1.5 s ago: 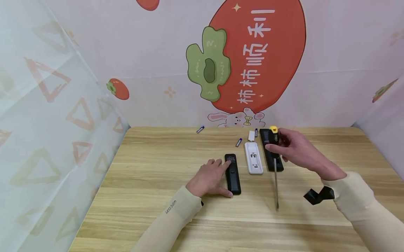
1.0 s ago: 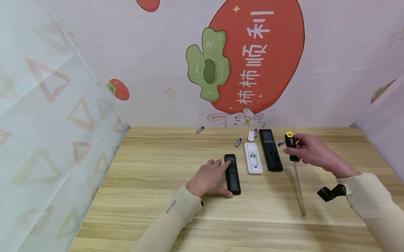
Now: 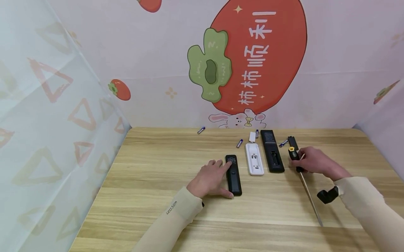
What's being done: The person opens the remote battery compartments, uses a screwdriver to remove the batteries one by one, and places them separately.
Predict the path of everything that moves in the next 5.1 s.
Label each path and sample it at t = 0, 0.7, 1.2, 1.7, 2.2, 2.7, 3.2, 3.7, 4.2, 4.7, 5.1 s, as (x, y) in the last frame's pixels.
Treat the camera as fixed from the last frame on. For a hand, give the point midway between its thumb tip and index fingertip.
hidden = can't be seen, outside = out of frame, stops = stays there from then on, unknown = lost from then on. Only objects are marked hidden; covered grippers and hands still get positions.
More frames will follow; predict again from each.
black battery cover: (235, 183) (235, 183) (235, 183) (235, 183) (235, 183) (235, 183) (235, 183) (235, 183) (235, 181) (235, 178) (239, 166)
right hand: (292, 165) (291, 167) (291, 158) (274, 156) (251, 173) (237, 183) (233, 184) (233, 183) (233, 180) (235, 176) (239, 161)

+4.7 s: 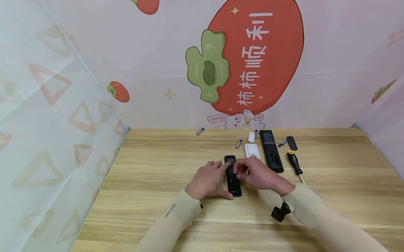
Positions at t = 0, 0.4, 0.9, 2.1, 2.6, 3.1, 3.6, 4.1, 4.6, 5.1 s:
black battery cover: (234, 178) (238, 167) (239, 149) (232, 140) stops
right hand: (234, 176) (238, 161) (239, 143) (233, 135) (235, 133) (239, 135) (252, 140) (274, 144) (289, 153) (291, 164)

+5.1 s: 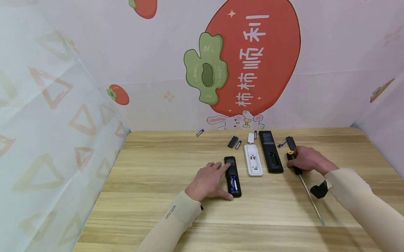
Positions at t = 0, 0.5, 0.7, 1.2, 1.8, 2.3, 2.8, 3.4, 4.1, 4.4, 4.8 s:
black and yellow screwdriver: (301, 178) (302, 179) (302, 178) (306, 169) (298, 150) (289, 142) (289, 138) (288, 137) (286, 140) (280, 150) (274, 162)
right hand: (290, 164) (290, 165) (291, 164) (294, 149) (296, 131) (293, 132) (294, 131) (295, 130) (292, 134) (283, 144) (276, 156)

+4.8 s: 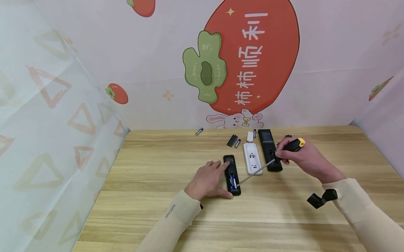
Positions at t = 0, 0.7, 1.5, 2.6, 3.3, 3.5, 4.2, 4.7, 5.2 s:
black and yellow screwdriver: (273, 160) (268, 157) (274, 157) (272, 162) (271, 157) (270, 155) (266, 151) (264, 152) (269, 152)
right hand: (275, 154) (269, 152) (276, 151) (272, 157) (272, 152) (271, 149) (267, 146) (264, 147) (269, 146)

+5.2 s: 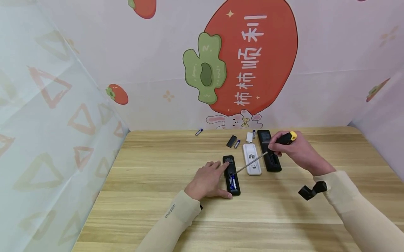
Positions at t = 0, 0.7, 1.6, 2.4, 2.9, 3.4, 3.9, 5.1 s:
black and yellow screwdriver: (268, 152) (266, 151) (260, 159) (250, 173) (248, 175) (246, 169) (245, 166) (244, 161)
right hand: (268, 146) (267, 146) (258, 157) (246, 178) (244, 182) (242, 173) (241, 166) (238, 161)

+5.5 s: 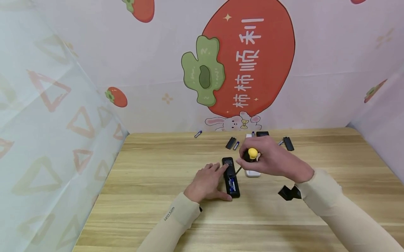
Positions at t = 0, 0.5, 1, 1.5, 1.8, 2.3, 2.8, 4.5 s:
blue and white battery: (232, 185) (232, 185) (232, 185) (232, 185) (232, 185) (232, 184) hidden (191, 182)
right hand: (237, 163) (235, 155) (235, 153) (236, 155) (236, 155) (234, 154) (235, 151) (246, 155)

